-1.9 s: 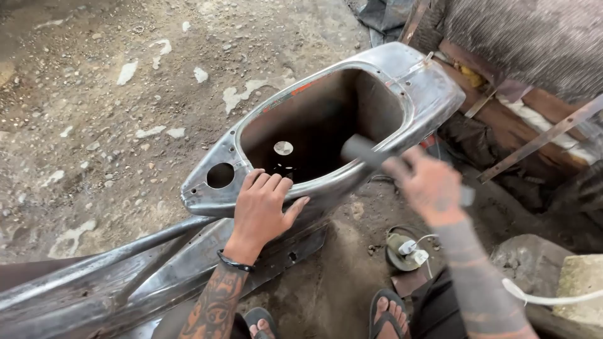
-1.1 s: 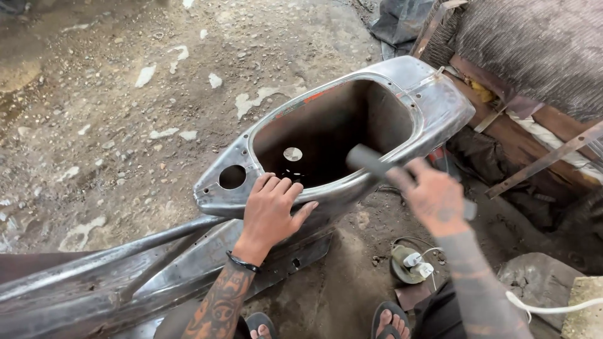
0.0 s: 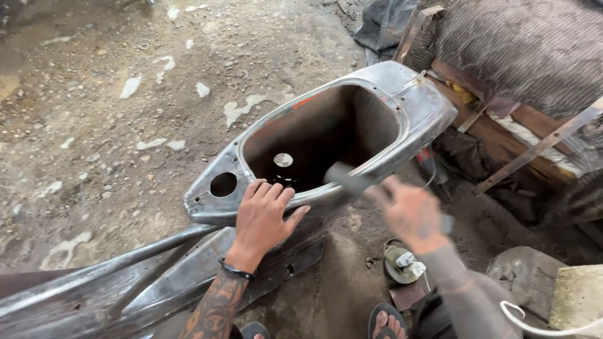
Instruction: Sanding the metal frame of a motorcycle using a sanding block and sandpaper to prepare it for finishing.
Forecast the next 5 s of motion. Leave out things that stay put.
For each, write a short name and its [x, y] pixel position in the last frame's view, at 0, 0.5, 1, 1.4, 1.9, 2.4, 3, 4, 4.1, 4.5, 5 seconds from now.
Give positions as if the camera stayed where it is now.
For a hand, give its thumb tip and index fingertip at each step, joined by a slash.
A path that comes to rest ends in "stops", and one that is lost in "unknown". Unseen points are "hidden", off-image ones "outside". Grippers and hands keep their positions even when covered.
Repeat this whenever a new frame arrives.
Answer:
dark gray wire brush: [382, 196] [373, 201] [389, 180] [368, 184] [392, 170] [402, 170] [426, 165] [407, 165] [370, 185] [408, 166] [407, 167]
right hand: [366, 188]/[380, 194] [358, 193]/[374, 200] [376, 170]/[392, 176] [358, 188]/[372, 181] [379, 174]/[397, 168] [389, 170]/[407, 169] [412, 167]/[431, 167] [399, 169]/[411, 142] [363, 195]/[365, 164] [401, 174]/[412, 143] [399, 174]/[412, 142]

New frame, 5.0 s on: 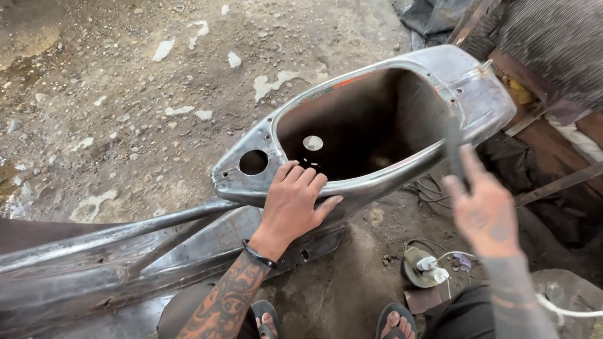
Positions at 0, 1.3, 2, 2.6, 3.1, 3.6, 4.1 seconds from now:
dark gray wire brush: [458, 169] [460, 167] [412, 190] [369, 210] [372, 208] [370, 210] [377, 207]
right hand: [448, 177]/[468, 143] [447, 170]/[457, 141] [401, 201]/[408, 165] [361, 228]/[359, 188] [369, 226]/[362, 188] [364, 231]/[358, 187] [371, 226]/[368, 187]

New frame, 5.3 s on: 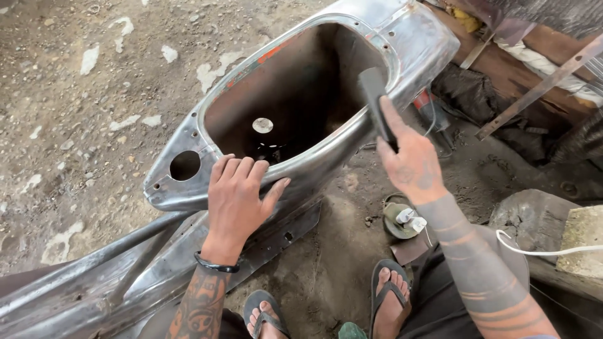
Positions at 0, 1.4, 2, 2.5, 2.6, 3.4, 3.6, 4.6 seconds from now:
dark gray wire brush: [386, 127] [415, 117] [409, 125] [406, 121] [369, 143] [363, 132] [362, 139] [375, 137]
left hand: [287, 181]/[263, 169] [294, 191]/[279, 156] [338, 173]/[345, 133] [229, 187]/[200, 156] [199, 178]/[171, 154] [176, 165]/[158, 148] stops
right hand: [383, 139]/[384, 97] [408, 124]/[416, 82] [402, 134]/[409, 84] [401, 139]/[406, 87] [368, 162]/[357, 111] [365, 160]/[355, 110] [366, 167]/[358, 115] [372, 154]/[375, 100]

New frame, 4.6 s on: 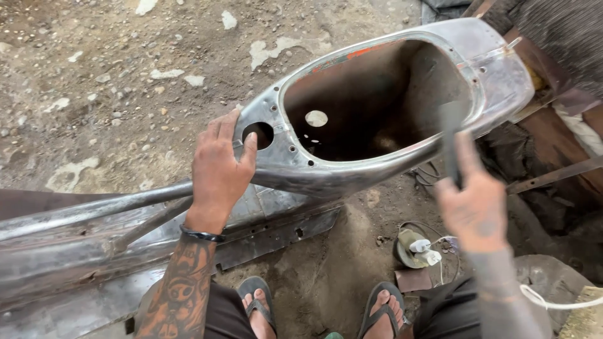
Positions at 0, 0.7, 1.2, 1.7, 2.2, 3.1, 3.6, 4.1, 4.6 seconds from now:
dark gray wire brush: [454, 165] [371, 198] [376, 196] [376, 192] [375, 192] [384, 191] [381, 195] [400, 185] [418, 194]
right hand: [449, 180]/[464, 129] [376, 227]/[364, 179] [382, 224]/[370, 175] [385, 218]/[372, 172] [381, 219]/[371, 170] [386, 220]/[383, 173] [381, 223]/[376, 172] [397, 215]/[397, 162] [415, 220]/[419, 169]

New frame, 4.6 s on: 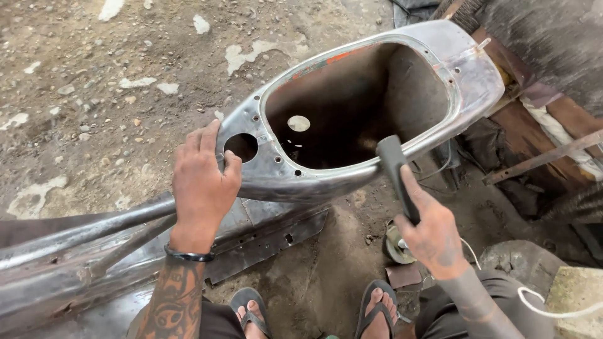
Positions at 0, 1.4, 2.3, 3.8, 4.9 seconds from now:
dark gray wire brush: [405, 193] [391, 163] [418, 203] [509, 198] [488, 190]
left hand: [228, 154]/[217, 123] [227, 153]/[216, 122] [226, 157]/[215, 125] [372, 180]/[394, 159] [372, 135]/[367, 103]
right hand: [404, 219]/[404, 168] [376, 180]/[390, 135] [400, 227]/[416, 179] [503, 215]/[505, 168] [478, 204]/[490, 154]

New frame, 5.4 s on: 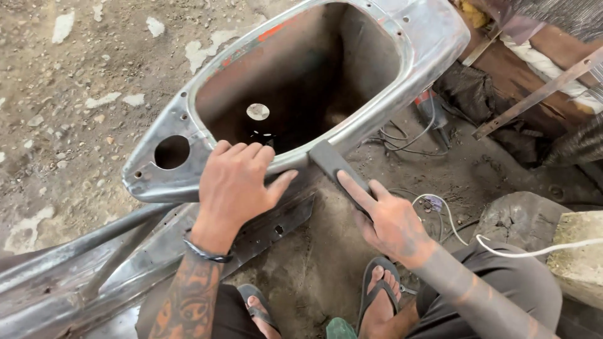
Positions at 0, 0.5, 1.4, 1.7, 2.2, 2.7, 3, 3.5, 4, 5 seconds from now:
dark gray wire brush: [358, 193] [362, 184] [365, 134] [366, 140] [391, 138] [421, 127] [345, 255] [318, 303] stops
reddish-brown sandpaper piece: [400, 246] [400, 246] [400, 246] [400, 246] [400, 246] [400, 246] [400, 246] [398, 251] [402, 244] [364, 214]
left hand: [294, 176]/[265, 167] [291, 175]/[263, 168] [289, 174]/[260, 167] [292, 174]/[263, 164] [293, 172]/[263, 163] [289, 180]/[268, 158] [293, 163]/[266, 155] [293, 164]/[267, 155] [295, 167]/[271, 156] [353, 226]/[350, 213]
right hand: [357, 206]/[340, 174] [362, 216]/[349, 164] [365, 157]/[356, 97] [368, 160]/[351, 101] [388, 162]/[382, 102] [416, 139]/[434, 84] [347, 275]/[351, 263] [407, 251]/[420, 251] [402, 245]/[416, 246] [364, 225]/[384, 187]

